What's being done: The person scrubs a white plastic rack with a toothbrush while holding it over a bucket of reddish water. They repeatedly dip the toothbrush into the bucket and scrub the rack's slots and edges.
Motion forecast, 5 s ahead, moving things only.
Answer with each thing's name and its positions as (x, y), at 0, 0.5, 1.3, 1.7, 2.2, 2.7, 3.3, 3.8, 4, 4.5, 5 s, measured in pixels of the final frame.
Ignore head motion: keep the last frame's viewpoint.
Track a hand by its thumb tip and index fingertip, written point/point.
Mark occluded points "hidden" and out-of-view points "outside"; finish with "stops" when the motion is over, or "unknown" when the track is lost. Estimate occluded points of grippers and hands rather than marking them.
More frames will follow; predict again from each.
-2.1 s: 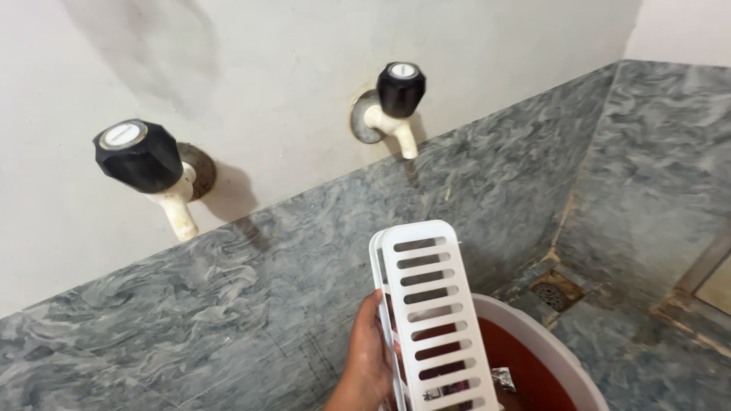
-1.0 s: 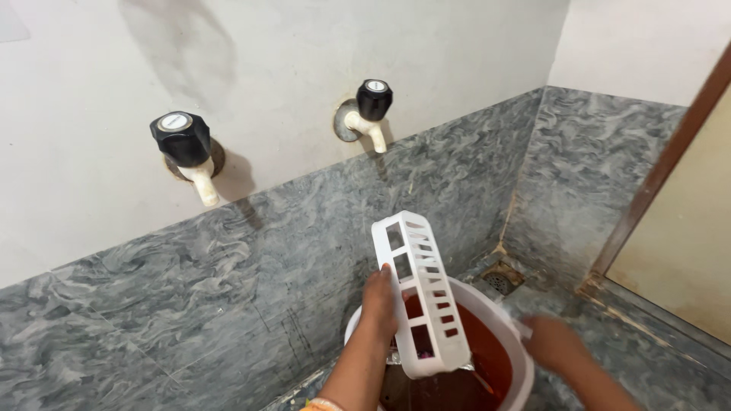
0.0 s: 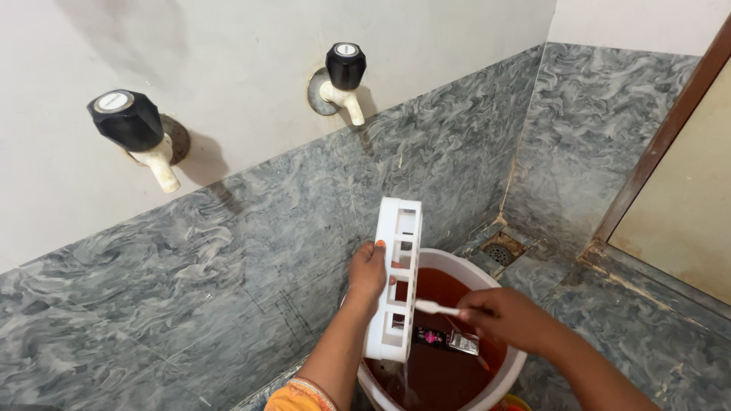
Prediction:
white slotted plastic rack: (395, 280) (416, 288) (407, 285) (421, 296) (415, 288) (413, 296) (423, 317) (415, 311) (415, 318) (407, 304) (424, 287)
white toothbrush: (448, 311) (459, 286) (425, 349) (481, 261) (441, 298) (443, 306) (462, 264) (450, 287) (454, 278) (465, 270) (449, 270)
left hand: (380, 241)/(392, 251) (403, 247)/(411, 263) (395, 246)/(402, 262) (414, 255)/(414, 274) (404, 250)/(414, 263) (403, 253)/(408, 274) (431, 262)/(436, 273) (405, 243)/(415, 260) (406, 243)/(414, 260) (412, 242)/(413, 249) (407, 244)/(422, 249)
right hand: (460, 317)/(457, 318) (470, 298)/(466, 299) (437, 348)/(438, 348) (489, 267)/(487, 275) (459, 309)/(457, 311) (457, 309)/(457, 317) (459, 273)/(450, 274) (463, 294)/(465, 297) (465, 287)/(464, 288) (469, 282)/(470, 285) (458, 280)/(458, 285)

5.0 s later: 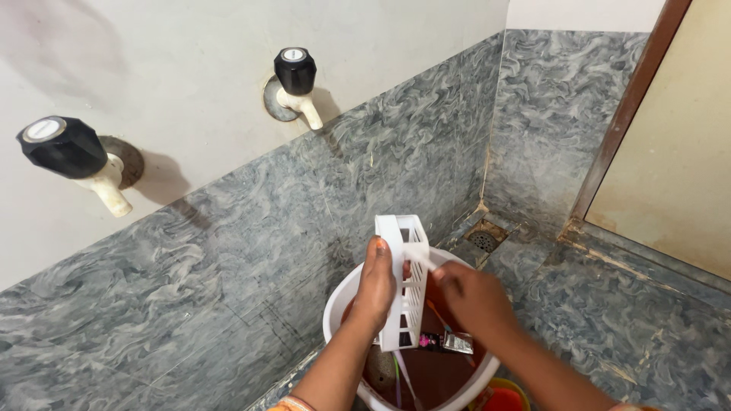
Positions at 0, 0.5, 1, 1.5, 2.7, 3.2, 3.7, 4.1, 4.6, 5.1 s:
white slotted plastic rack: (403, 282) (413, 294) (417, 287) (414, 283) (386, 292) (394, 267) (396, 262) (400, 269) (396, 266) (374, 255)
white toothbrush: (427, 263) (452, 262) (450, 256) (453, 251) (428, 279) (437, 264) (440, 263) (454, 249) (438, 282) (448, 256)
left hand: (382, 241)/(399, 244) (397, 249)/(409, 270) (425, 280)/(422, 269) (418, 273)/(417, 266) (379, 240)/(383, 244) (396, 249)/(397, 245) (398, 250)/(403, 247) (398, 259)/(401, 256) (401, 264)/(403, 258) (413, 273)/(409, 262)
right hand: (436, 273)/(438, 277) (457, 265)/(461, 272) (463, 268)/(462, 274) (460, 261)/(466, 271) (438, 286)/(446, 290) (446, 272)/(454, 283) (446, 269)/(453, 281) (461, 260)/(465, 272) (453, 287)/(459, 297) (455, 267)/(459, 282)

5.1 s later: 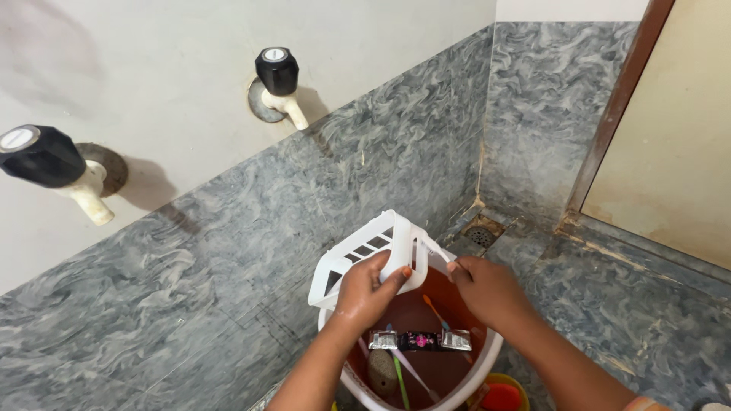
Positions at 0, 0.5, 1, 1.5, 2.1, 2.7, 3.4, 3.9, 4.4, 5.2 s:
white slotted plastic rack: (368, 256) (365, 258) (387, 249) (398, 272) (388, 266) (402, 273) (405, 283) (405, 269) (406, 240) (411, 254)
white toothbrush: (443, 253) (438, 254) (459, 250) (442, 256) (426, 270) (435, 266) (438, 264) (462, 256) (463, 252) (439, 271)
left hand: (407, 272)/(403, 261) (414, 279)/(401, 277) (416, 274)/(416, 263) (410, 284)/(406, 243) (414, 289)/(407, 249) (412, 287)/(410, 251) (413, 297)/(418, 264) (399, 300)/(413, 269) (403, 315)/(419, 303) (413, 309)/(418, 265)
right hand: (450, 264)/(455, 279) (445, 274)/(438, 286) (452, 258)/(441, 273) (436, 268)/(425, 268) (437, 280)/(438, 291) (447, 278)/(448, 291) (450, 275)/(452, 281) (470, 252)/(463, 275) (461, 250)/(448, 271) (430, 284)/(434, 278)

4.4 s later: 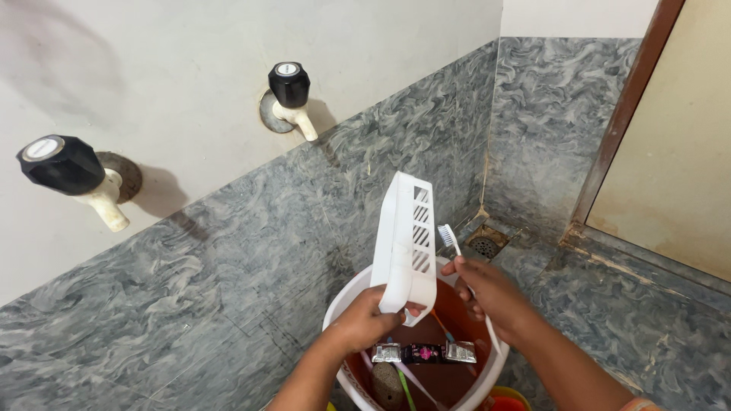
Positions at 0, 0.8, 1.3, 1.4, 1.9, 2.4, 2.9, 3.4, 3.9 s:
white slotted plastic rack: (405, 248) (410, 262) (415, 247) (419, 249) (422, 279) (422, 284) (413, 291) (406, 285) (407, 275)
white toothbrush: (461, 260) (438, 279) (419, 283) (423, 280) (491, 262) (416, 316) (417, 314) (462, 253) (421, 285)
left hand: (402, 322)/(418, 310) (412, 316)/(417, 272) (404, 318)/(414, 269) (401, 319)/(411, 271) (397, 306)/(402, 296) (405, 294)/(408, 299) (399, 300)/(403, 294) (367, 276)/(380, 283) (353, 266)/(376, 279)
right hand: (459, 259)/(446, 279) (429, 291)/(432, 286) (425, 289)/(427, 298) (424, 287)/(433, 296) (480, 272)/(473, 262) (421, 327)/(430, 332) (421, 324)/(420, 315) (473, 262)/(473, 270) (434, 296)/(436, 302)

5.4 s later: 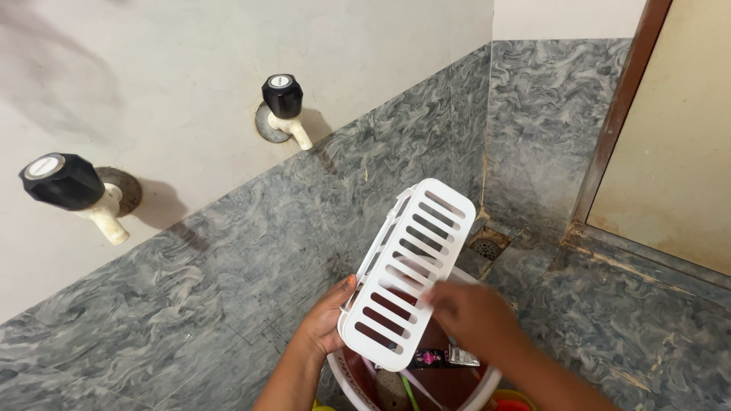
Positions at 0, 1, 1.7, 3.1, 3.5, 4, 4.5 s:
white slotted plastic rack: (407, 274) (378, 248) (382, 250) (436, 319) (427, 312) (389, 300) (374, 297)
white toothbrush: (413, 291) (422, 290) (406, 307) (456, 259) (446, 271) (448, 280) (433, 306)
left hand: (350, 274)/(376, 278) (329, 262)/(365, 265) (336, 263)/(368, 265) (371, 299)/(384, 300) (379, 276)/(368, 257) (365, 274)/(339, 270) (367, 273)/(333, 256)
right hand: (429, 300)/(439, 305) (438, 289)/(440, 299) (422, 313)/(431, 319) (449, 269)/(449, 268) (435, 272)/(439, 266) (447, 297)/(452, 267) (447, 324)/(433, 304)

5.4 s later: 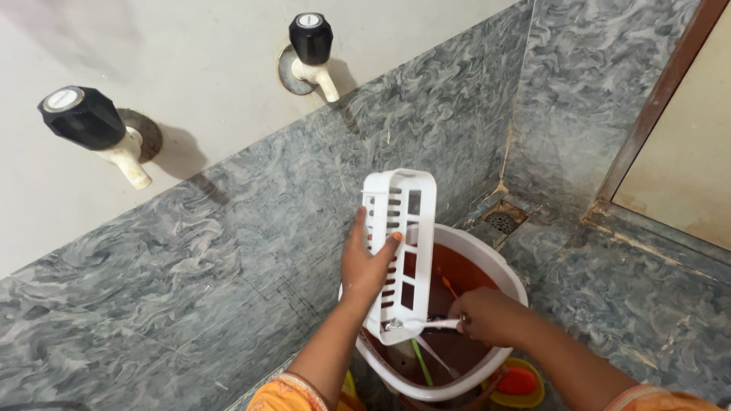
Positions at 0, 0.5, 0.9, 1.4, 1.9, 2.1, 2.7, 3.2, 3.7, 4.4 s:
white slotted plastic rack: (397, 255) (368, 217) (363, 211) (362, 210) (367, 210) (369, 210) (358, 224) (377, 231) (394, 247) (389, 254)
white toothbrush: (436, 324) (423, 303) (442, 275) (424, 294) (417, 300) (443, 269) (446, 283) (455, 269) (451, 268) hidden
left hand: (396, 240)/(361, 209) (354, 222)/(317, 197) (345, 218)/(311, 199) (344, 219)/(314, 199) (349, 218)/(318, 198) (349, 217)/(319, 197) (328, 215)/(306, 200) (346, 211)/(328, 196) (367, 216)/(364, 201) (366, 214)/(347, 197)
right hand: (462, 325)/(454, 318) (436, 311)/(436, 314) (457, 287)/(452, 289) (445, 304)/(439, 304) (435, 308)/(434, 314) (456, 282)/(458, 289) (464, 287)/(468, 292) (473, 273)/(477, 272) (458, 284)/(451, 271) (462, 313)/(457, 304)

